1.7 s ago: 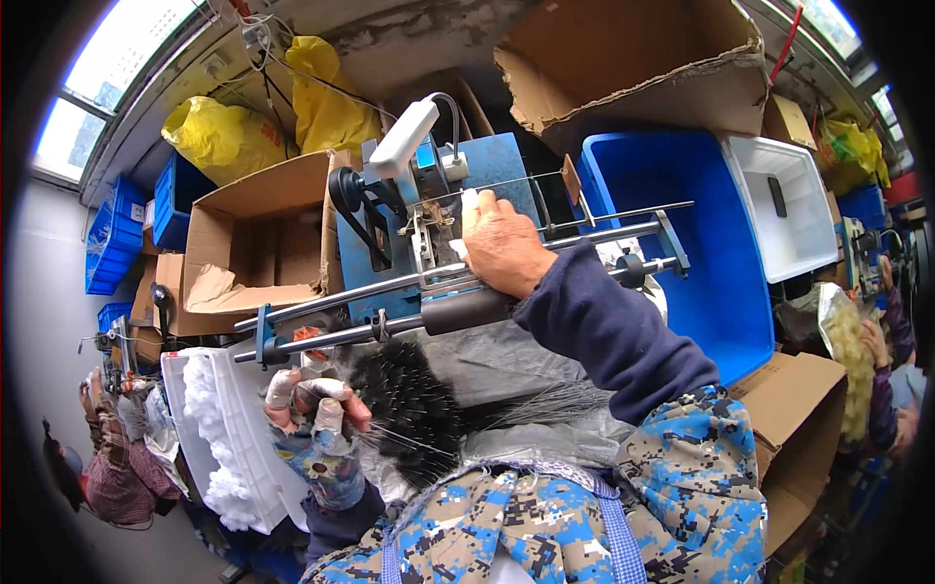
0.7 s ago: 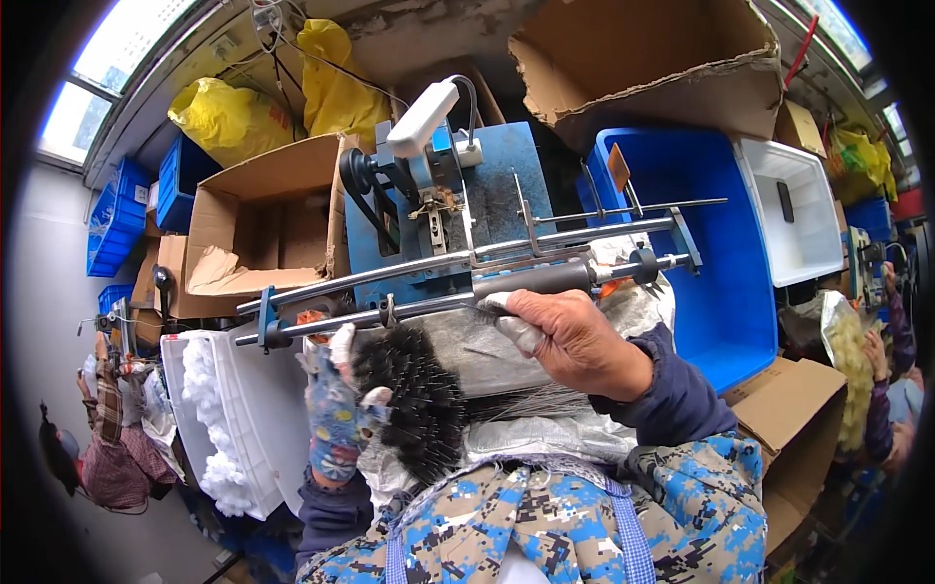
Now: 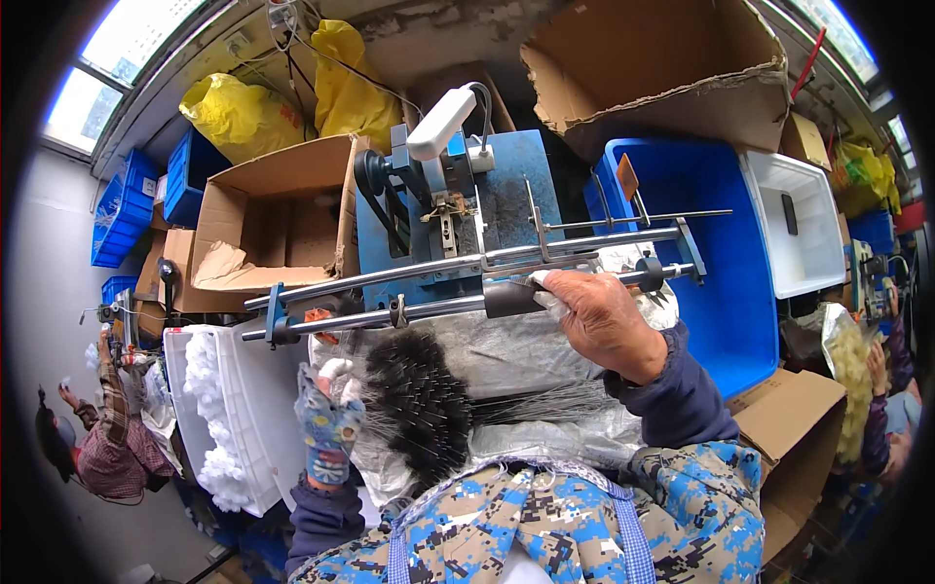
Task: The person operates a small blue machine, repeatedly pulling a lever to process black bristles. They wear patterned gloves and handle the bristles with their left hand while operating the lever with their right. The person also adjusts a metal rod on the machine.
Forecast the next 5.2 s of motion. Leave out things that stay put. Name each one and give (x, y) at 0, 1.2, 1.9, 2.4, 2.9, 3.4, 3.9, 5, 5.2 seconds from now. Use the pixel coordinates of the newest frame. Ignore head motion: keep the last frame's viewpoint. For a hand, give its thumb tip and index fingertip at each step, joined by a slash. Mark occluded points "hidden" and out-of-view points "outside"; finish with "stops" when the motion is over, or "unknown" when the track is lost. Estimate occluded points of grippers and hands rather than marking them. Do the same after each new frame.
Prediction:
wire-stem black bristle brush: hidden (571, 176) (575, 172) (572, 177) (574, 184) (574, 185) (571, 189) (549, 175) (551, 175)
left hand: (366, 385)/(344, 356) (376, 391)/(382, 365) (401, 413)/(407, 380) (434, 444)/(425, 385) (438, 445)/(433, 394) (445, 441)/(441, 395) (443, 437)/(443, 398) (472, 400)/(502, 365) (612, 208)/(620, 181)
right hand: (559, 302)/(535, 276) (502, 192)/(498, 187) (504, 197)/(506, 185) (500, 195)/(501, 188) (504, 199)/(503, 193) (502, 200)/(500, 194) (505, 197)/(502, 194) (517, 234)/(529, 194) (511, 226)/(510, 191)

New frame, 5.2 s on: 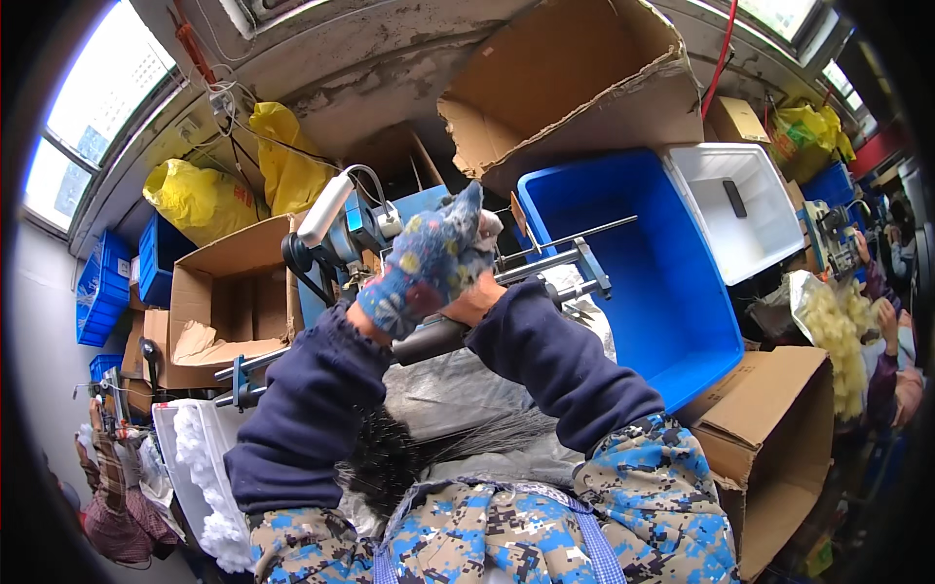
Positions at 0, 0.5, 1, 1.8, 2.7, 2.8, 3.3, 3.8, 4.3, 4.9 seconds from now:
sliding metal carriage with black grip: (434, 340) (427, 344) (423, 346) (403, 352) (415, 347) (417, 347) (425, 343) stops
wire-stem black bristle brush: (452, 227) (457, 226) (444, 231) (419, 240) (452, 230) (442, 228) (463, 238) hidden hidden hidden
left hand: (486, 251)/(491, 223) (636, 222)/(631, 214) (632, 228)/(626, 220) (627, 233)/(618, 229) (633, 226)/(623, 228) (609, 234)/(603, 230) (262, 414)/(258, 407) (328, 438)/(309, 419) (385, 450)/(375, 420) (365, 460)/(332, 412)
right hand: (422, 281)/(417, 250) (419, 284)/(434, 241) (418, 284)/(428, 244) (420, 275)/(426, 243) (435, 267)/(435, 244) (428, 266)/(429, 242) (480, 247)/(478, 251) (426, 425)/(410, 405) (371, 442)/(345, 433) (369, 443)/(354, 433)

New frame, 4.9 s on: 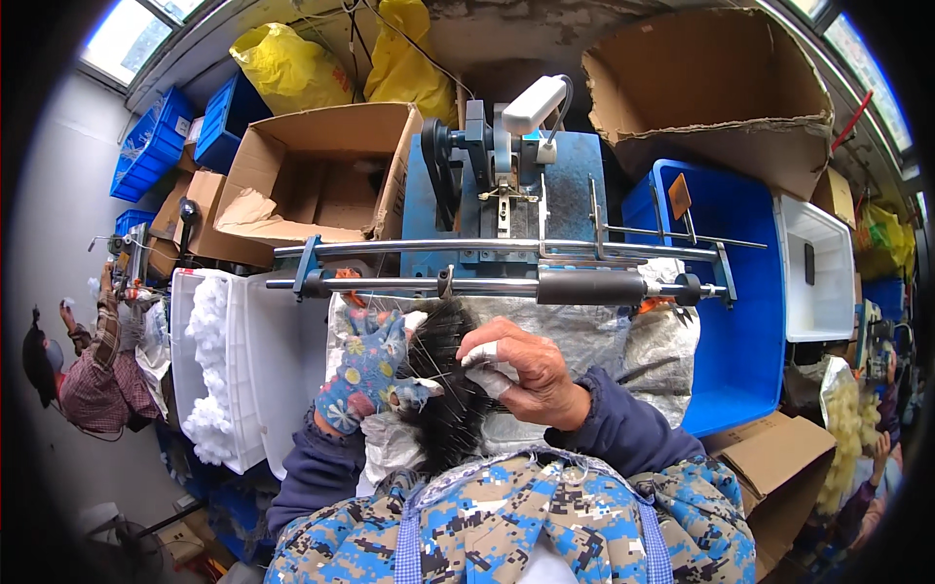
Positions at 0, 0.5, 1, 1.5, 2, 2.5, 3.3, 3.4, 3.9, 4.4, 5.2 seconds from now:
sliding metal carriage with black grip: (590, 288) (590, 288) (590, 288) (590, 288) (590, 288) (590, 288) (554, 285) (530, 284) (591, 285) stops
wire-stem black bristle brush: (450, 371) (731, 288) (632, 186) (627, 189) (628, 187) (622, 183) (588, 179) (570, 176) (601, 180) hidden hidden
wire-stem black bristle brush: hidden hidden hidden hidden hidden hidden hidden hidden hidden (490, 329) (625, 187)
left hand: (440, 390)/(417, 325) (384, 326)/(379, 315) (384, 315)/(362, 278) (400, 359)/(400, 337) (397, 350)/(396, 319) (416, 356)/(433, 333) (425, 375)/(433, 336) (422, 377)/(429, 337) (409, 346)/(416, 321) (465, 364)/(475, 336) (401, 364)/(422, 346)
right hand: (479, 377)/(473, 361) (727, 314)/(732, 261) (572, 188)/(572, 182) (566, 191)/(566, 184) (568, 191)/(566, 185) (557, 187)/(555, 183) (535, 224)/(560, 185) (511, 220)/(539, 181) (605, 197)/(612, 176) (534, 365)/(521, 318) (563, 190)/(560, 183)

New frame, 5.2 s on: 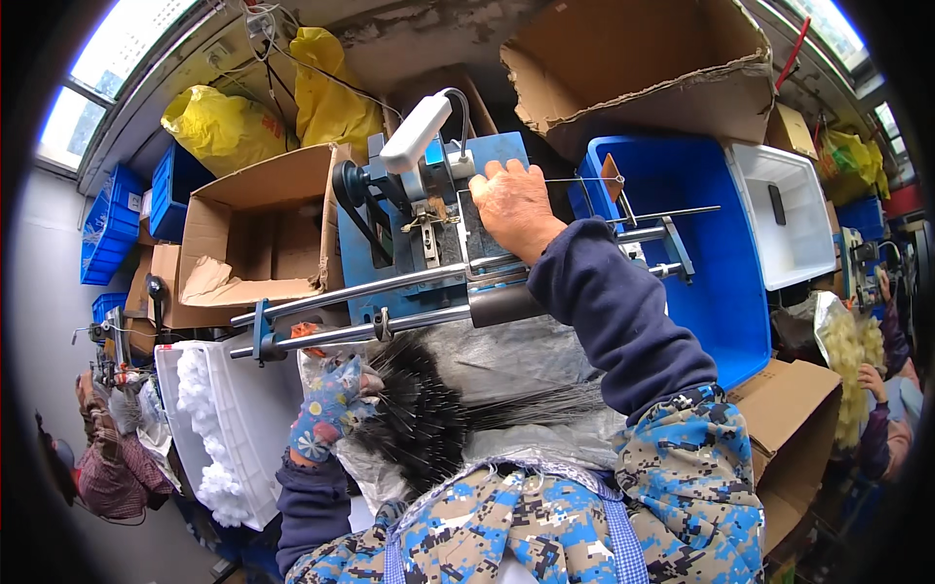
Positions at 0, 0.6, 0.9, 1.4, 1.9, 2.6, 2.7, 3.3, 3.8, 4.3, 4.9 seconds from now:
sliding metal carriage with black grip: (519, 304) (519, 304) (519, 304) (523, 299) (459, 313) (529, 298) stops
wire-stem black bristle brush: (555, 180) (557, 178) (555, 179) (530, 178) (494, 184) (538, 184) (527, 212) (546, 185) (681, 271) hidden hidden
wire-stem black bristle brush: hidden hidden hidden hidden hidden hidden hidden hidden hidden (433, 360) (559, 178)
left hand: (368, 405)/(383, 385) (366, 395)/(366, 371) (387, 393)/(381, 372) (382, 387)/(376, 372) (391, 388)/(382, 372) (385, 362)/(388, 351) (374, 367)/(373, 357) (367, 371)/(364, 362) (346, 360)/(348, 356) (400, 392)/(400, 373) (384, 375)/(385, 356)
right hand: (490, 199)/(487, 192) (488, 199)/(486, 195) (488, 203)/(483, 197) (508, 235)/(517, 191) (444, 245)/(464, 195) (559, 196)/(555, 191) (573, 236)/(569, 236) (630, 192)/(626, 194) (692, 289)/(684, 277) (455, 345)/(437, 335) (495, 192)/(490, 190)

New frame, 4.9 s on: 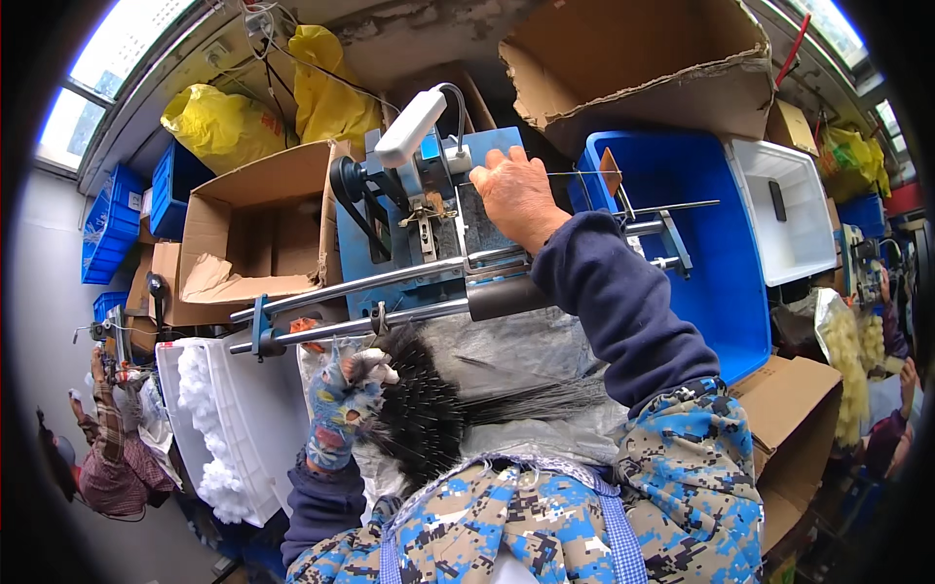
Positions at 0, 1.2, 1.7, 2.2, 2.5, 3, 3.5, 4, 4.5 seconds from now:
sliding metal carriage with black grip: (517, 295) (515, 297) (452, 306) (518, 293) stops
wire-stem black bristle brush: (552, 174) (531, 173) (490, 182) (531, 177) hidden hidden hidden hidden hidden
wire-stem black bristle brush: hidden hidden hidden (386, 343) (416, 361) (562, 177) (546, 174) (538, 172) (528, 174)
left hand: (380, 371)/(381, 352) (403, 374)/(400, 352) (385, 377)/(384, 362) (376, 362)/(376, 350) (407, 389)/(414, 360) (385, 363)/(387, 355) (395, 365)/(399, 359) stops
right hand: (489, 189)/(483, 186) (500, 233)/(510, 194) (442, 245)/(458, 196) (550, 196)/(546, 193) (485, 355)/(470, 335) (489, 191)/(485, 189) (478, 194)/(475, 191) (470, 196)/(467, 195) (506, 239)/(517, 194)

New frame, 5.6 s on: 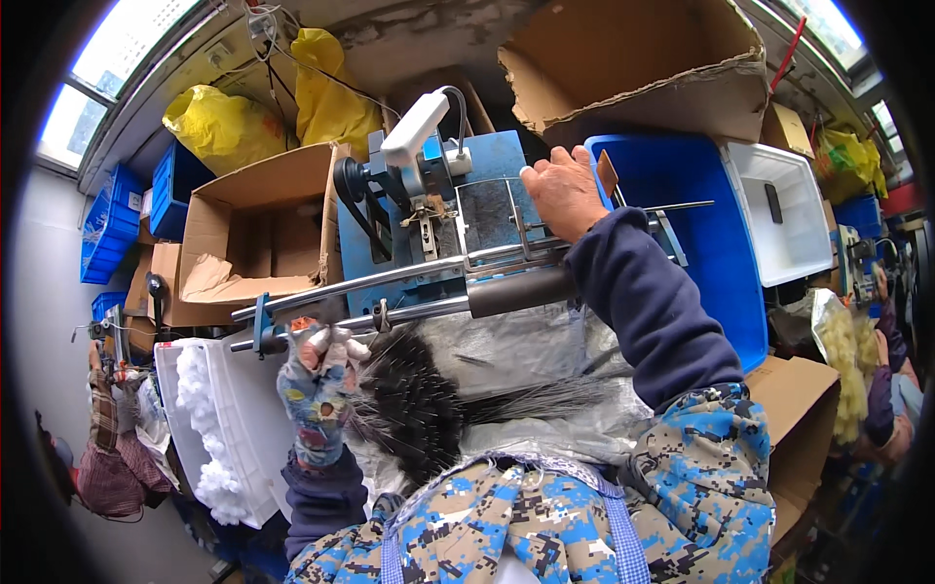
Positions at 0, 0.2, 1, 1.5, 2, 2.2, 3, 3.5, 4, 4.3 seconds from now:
sliding metal carriage with black grip: (522, 291) (522, 291) (522, 291) (522, 291) (522, 291) (522, 291) (425, 309) (519, 291) stops
wire-stem black bristle brush: hidden hidden (550, 170) (551, 177) (540, 172) (543, 172) (466, 185) (520, 175) hidden hidden
wire-stem black bristle brush: hidden hidden hidden hidden hidden hidden hidden (387, 330) (423, 356) (599, 188)
left hand: (326, 349)/(329, 334) (250, 369)/(256, 354) (393, 366)/(382, 349) (374, 366)/(379, 348) (381, 365)/(382, 350) (378, 367)/(380, 351) (391, 366)/(396, 350) (377, 358)/(377, 341) (415, 382)/(412, 359) (376, 384)/(375, 360)
right hand: (544, 184)/(542, 178) (558, 316)/(542, 304) (486, 187)/(486, 181) (482, 196)/(482, 191) (478, 194)/(475, 189) (485, 196)/(488, 178) (418, 247)/(438, 193) (529, 183)/(530, 167) (471, 377)/(452, 349) (565, 240)/(543, 205)

